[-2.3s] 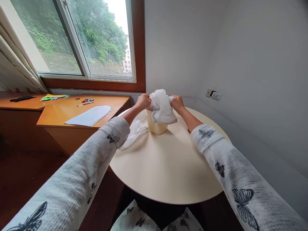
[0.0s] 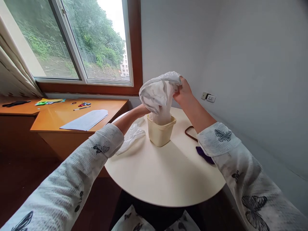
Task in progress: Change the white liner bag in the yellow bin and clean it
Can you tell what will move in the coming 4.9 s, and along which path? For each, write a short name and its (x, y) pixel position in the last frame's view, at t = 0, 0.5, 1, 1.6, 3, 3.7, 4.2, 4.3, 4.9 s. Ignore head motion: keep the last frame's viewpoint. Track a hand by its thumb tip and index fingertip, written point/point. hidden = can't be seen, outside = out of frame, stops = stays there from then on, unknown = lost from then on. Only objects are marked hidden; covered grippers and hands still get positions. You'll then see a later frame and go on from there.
white plastic liner bag: (160, 96) (162, 102) (159, 94) (156, 102) (163, 114) (160, 112) (160, 115) (160, 115) (160, 104)
left hand: (162, 109)/(165, 105) (163, 105)/(164, 99) (143, 78)/(152, 90) (133, 93)/(132, 99) (152, 113)/(146, 112) (153, 92)/(150, 97) (155, 111)/(155, 108) (153, 111)/(153, 102) (149, 94)/(149, 93)
right hand: (175, 71)/(173, 80) (171, 90)/(173, 93) (171, 83)/(171, 86) (187, 95)/(188, 98) (176, 104)/(176, 108) (175, 111)/(174, 109) (173, 116)/(173, 115) (173, 115)/(173, 114) (183, 97)/(183, 98)

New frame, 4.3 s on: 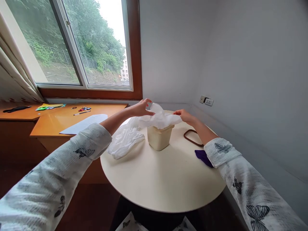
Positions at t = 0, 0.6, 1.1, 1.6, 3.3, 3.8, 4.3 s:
white plastic liner bag: (160, 119) (160, 109) (165, 130) (157, 128) (161, 122) (163, 126) (165, 127)
small yellow bin: (160, 137) (160, 137) (160, 137) (160, 137) (161, 135) (164, 134) (166, 133)
left hand: (154, 116)/(153, 107) (149, 100)/(150, 98) (164, 153)/(161, 149) (157, 141)/(152, 143) unknown
right hand: (174, 119)/(173, 118) (183, 101)/(183, 103) (167, 99)/(167, 103) (163, 131)/(169, 134) (174, 113)/(164, 117) (171, 124)/(165, 125) (168, 128)/(164, 131)

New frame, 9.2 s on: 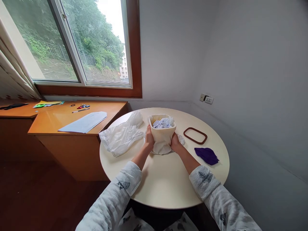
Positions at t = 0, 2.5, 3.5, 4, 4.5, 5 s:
white plastic liner bag: (163, 136) (162, 139) (164, 142) (165, 143) (164, 141) (163, 139)
right hand: (170, 128)/(163, 128) (178, 122)/(175, 117) (160, 133)/(161, 130) (164, 140)/(162, 137) (165, 115)/(161, 113) (173, 118)/(171, 114)

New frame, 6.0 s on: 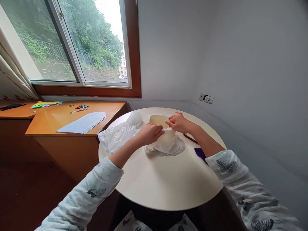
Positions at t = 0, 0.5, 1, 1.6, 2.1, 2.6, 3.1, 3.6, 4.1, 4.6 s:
brown rectangular bin rim ring: (191, 137) (191, 137) (191, 137) (191, 137) (191, 137) (191, 137) (197, 133) (192, 128) (185, 123) (188, 118)
left hand: (165, 132)/(160, 136) (162, 129)/(161, 132) (154, 115)/(152, 116) (150, 112)/(150, 112) (155, 114)/(157, 117) (148, 116)/(155, 120) (147, 124)/(151, 123) (148, 126)/(152, 126) (147, 126)/(150, 126) (144, 125)/(148, 125)
right hand: (166, 122)/(172, 130) (162, 124)/(167, 131) (173, 115)/(168, 123) (175, 116)/(170, 121) (175, 118)/(169, 119) (187, 116)/(181, 114) (188, 137)/(186, 137) (187, 132)/(185, 131) (184, 127)/(183, 126) (185, 124)/(186, 126)

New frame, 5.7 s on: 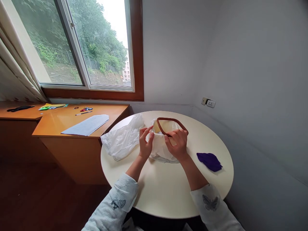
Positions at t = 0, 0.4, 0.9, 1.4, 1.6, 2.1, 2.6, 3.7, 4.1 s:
brown rectangular bin rim ring: (172, 128) (170, 121) (160, 119) (160, 119) (159, 118) (160, 123) (161, 126) (161, 125) (156, 129)
left hand: (152, 132)/(154, 126) (153, 133)/(154, 126) (152, 133)/(154, 127) (153, 133)/(153, 128) (154, 134)/(155, 132) (150, 132)/(152, 139) (148, 131)/(151, 135) (146, 129)/(145, 125) (140, 128)/(141, 126)
right hand: (167, 136)/(167, 135) (167, 135)/(166, 134) (166, 137)/(163, 135) (166, 137)/(162, 134) (165, 137)/(161, 135) (174, 134)/(175, 123) (178, 132)/(180, 123) (179, 136)/(172, 129) (171, 135)/(166, 131)

